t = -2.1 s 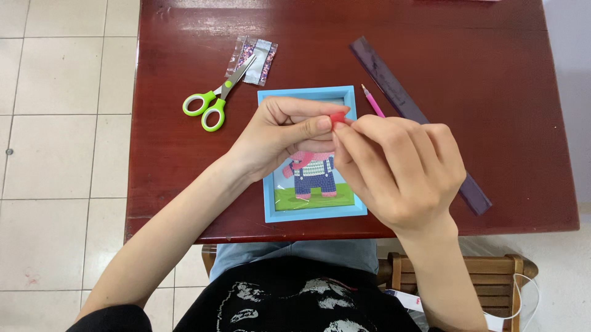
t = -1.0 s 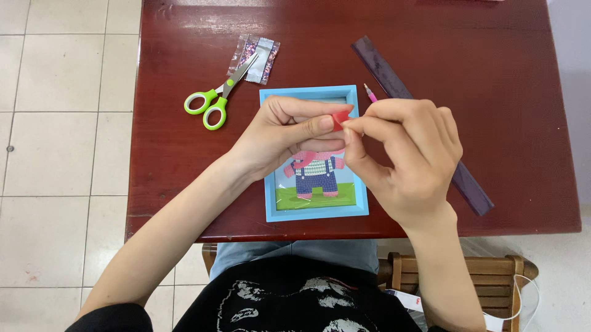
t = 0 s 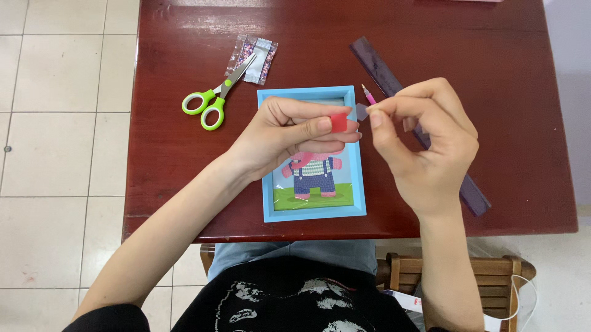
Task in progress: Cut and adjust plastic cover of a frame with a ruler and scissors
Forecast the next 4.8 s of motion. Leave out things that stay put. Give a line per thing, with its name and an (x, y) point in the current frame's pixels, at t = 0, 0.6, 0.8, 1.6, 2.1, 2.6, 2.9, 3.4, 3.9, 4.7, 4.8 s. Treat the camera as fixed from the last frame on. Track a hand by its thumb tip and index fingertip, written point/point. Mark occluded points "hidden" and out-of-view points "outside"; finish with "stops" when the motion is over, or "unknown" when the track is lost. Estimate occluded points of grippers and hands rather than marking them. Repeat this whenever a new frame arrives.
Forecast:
small red wax square: (338, 123) (330, 110) (329, 109) (329, 104) (336, 118) (341, 131) (344, 106) (319, 50) stops
small clear plastic film square: (362, 112) (460, 107) (457, 114) (457, 124) stops
left hand: (329, 126)/(349, 111) (323, 114)/(343, 103) (322, 113)/(341, 101) (318, 109)/(339, 91) (327, 121)/(348, 107) (334, 131)/(355, 114) (313, 99)/(338, 96) (202, 36)/(208, 34) (208, 53)/(213, 52) (214, 102)/(216, 97) (218, 139)/(220, 137)
right hand: (379, 106)/(376, 113) (471, 103)/(470, 121) (473, 111)/(470, 127) (464, 124)/(463, 123) (347, 156)/(366, 116) (346, 130)/(351, 122) (339, 108)/(349, 99) (318, 60)/(318, 48) (318, 61)/(317, 44) (386, 102)/(403, 86) (389, 103)/(396, 93)

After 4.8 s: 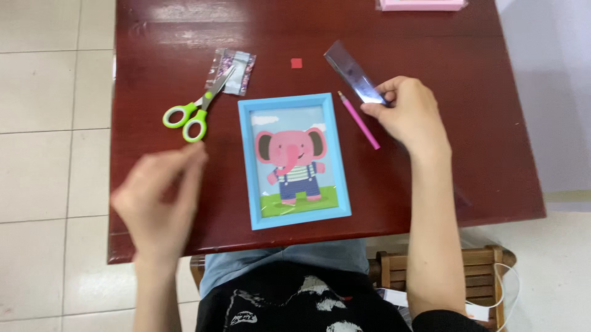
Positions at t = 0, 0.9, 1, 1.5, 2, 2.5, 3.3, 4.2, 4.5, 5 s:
translucent purple ruler: (397, 124) (336, 146) (333, 152) (353, 193) (341, 183) (324, 156) (313, 150) (330, 171) (329, 167) (316, 155)
blue frame with elephant picture: (294, 160) (290, 155) (289, 156) (290, 154) (291, 155) (287, 173) (292, 183) stops
left hand: (201, 152)/(203, 149) (263, 228)/(242, 183) (264, 228)/(243, 184) (267, 220)/(244, 185) (261, 224)/(244, 184) (216, 210)/(222, 192) (212, 204)/(222, 181) stops
right hand: (366, 107)/(373, 97) (308, 126)/(309, 111) (310, 137)/(308, 123) (314, 195)/(310, 182) (316, 189)/(310, 173) (313, 176)/(300, 167) (299, 183)/(289, 180) (315, 212)/(302, 205) (309, 197)/(296, 190) (296, 175)/(283, 166)

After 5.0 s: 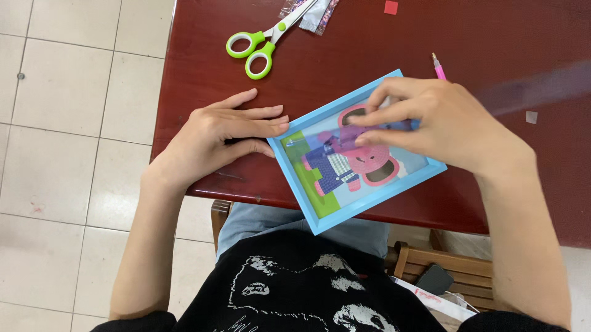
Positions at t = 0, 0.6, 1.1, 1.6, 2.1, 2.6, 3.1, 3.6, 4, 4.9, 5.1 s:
translucent purple ruler: (450, 112) (505, 134) (461, 130) (465, 149) (449, 153) (474, 120) (461, 104) (446, 194) (466, 108) (463, 137) (474, 102)
blue frame with elephant picture: (356, 150) (365, 150) (356, 135) (354, 134) (352, 134) (360, 143) (362, 135) stops
left hand: (271, 149)/(288, 130) (282, 170)/(292, 145) (298, 201)/(293, 181) (298, 202)/(293, 178) (296, 201)/(291, 177) (306, 205)/(294, 184) (326, 207)/(300, 188) stops
right hand: (368, 140)/(354, 127) (445, 120)/(450, 103) (401, 119)/(402, 98) (390, 146)/(384, 123) (396, 155)/(383, 134) (409, 107)/(410, 86) (396, 94)/(401, 74) (378, 192)/(375, 173) (402, 96)/(409, 76) (406, 124)/(410, 106) (410, 88)/(417, 68)

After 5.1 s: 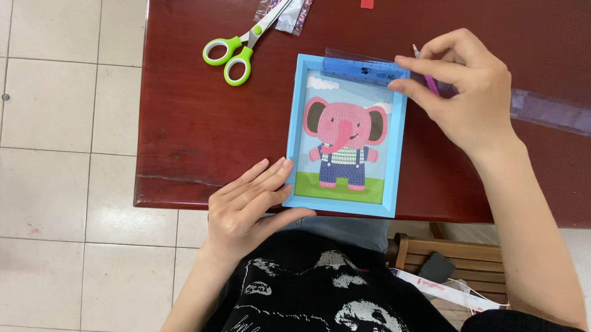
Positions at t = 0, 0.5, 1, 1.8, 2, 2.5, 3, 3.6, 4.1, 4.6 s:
translucent purple ruler: (457, 92) (450, 191) (463, 106) (465, 189) (477, 132) (482, 133) (481, 177) (491, 122) (484, 202) (504, 99)
right hand: (392, 82)/(398, 62) (382, 188)/(380, 167) (399, 95)/(405, 74) (399, 189)/(399, 168) (411, 127)/(414, 105) (411, 132)/(414, 109) (408, 175)/(409, 153) (421, 120)/(426, 98) (412, 196)/(415, 176) (433, 89)/(444, 69)

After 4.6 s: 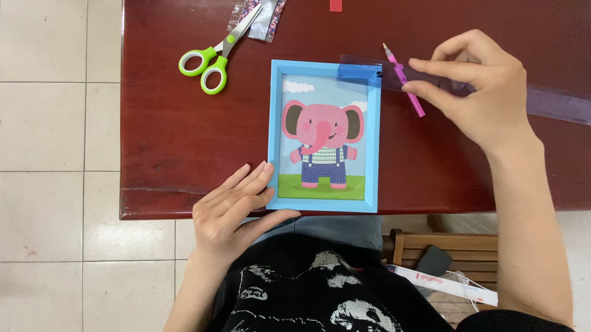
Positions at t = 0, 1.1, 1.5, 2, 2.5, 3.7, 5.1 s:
translucent purple ruler: (471, 89) (425, 83) (391, 94) (379, 96) (370, 91) (400, 42) (410, 209)
blue frame with elephant picture: (324, 136) (309, 142) (306, 143) (306, 141) (303, 142) (302, 141) (325, 142)
left hand: (300, 212)/(270, 199) (250, 201)/(245, 154) (241, 194)/(238, 148) (240, 193)/(235, 156) (238, 193)/(230, 171) (239, 193)/(236, 155) (331, 236)/(254, 111)
right hand: (405, 85)/(412, 65) (374, 144)/(357, 137) (354, 150)/(336, 150) (345, 157)/(325, 157) (335, 151)/(324, 148) (362, 99)/(345, 87) (354, 169)/(356, 142)

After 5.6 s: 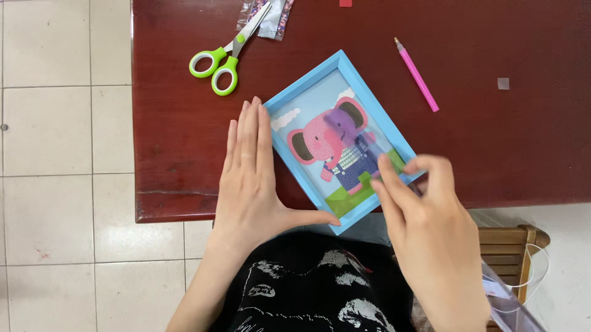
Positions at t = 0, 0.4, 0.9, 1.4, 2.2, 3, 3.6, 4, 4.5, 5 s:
translucent purple ruler: (429, 224) (428, 190) (450, 248) (426, 184) (420, 207) (437, 203) (539, 163) (519, 137) (521, 139) (530, 142)
blue frame with elephant picture: (339, 141) (341, 142) (345, 141) (356, 132) (382, 131) (382, 133) (354, 158) (349, 137) (350, 122) (347, 118)
pink applicator pen: (416, 76) (416, 76) (416, 76) (416, 76) hidden hidden hidden hidden hidden outside
left hand: (343, 224)/(263, 108) (344, 225)/(263, 109) (343, 223)/(264, 108) (340, 229)/(268, 128) (357, 206)/(316, 89) (356, 221)/(305, 87) (274, 189)/(333, 70) (322, 177)/(290, 116) (326, 202)/(307, 79) (323, 218)/(299, 128)
right hand: (377, 188)/(378, 159) (370, 148)/(373, 121) (399, 207)/(403, 177) (359, 138)/(363, 114) (357, 181)/(355, 154) (370, 175)/(368, 149) (506, 123)/(534, 95) (507, 98)/(530, 79) (497, 93)/(519, 79) outside

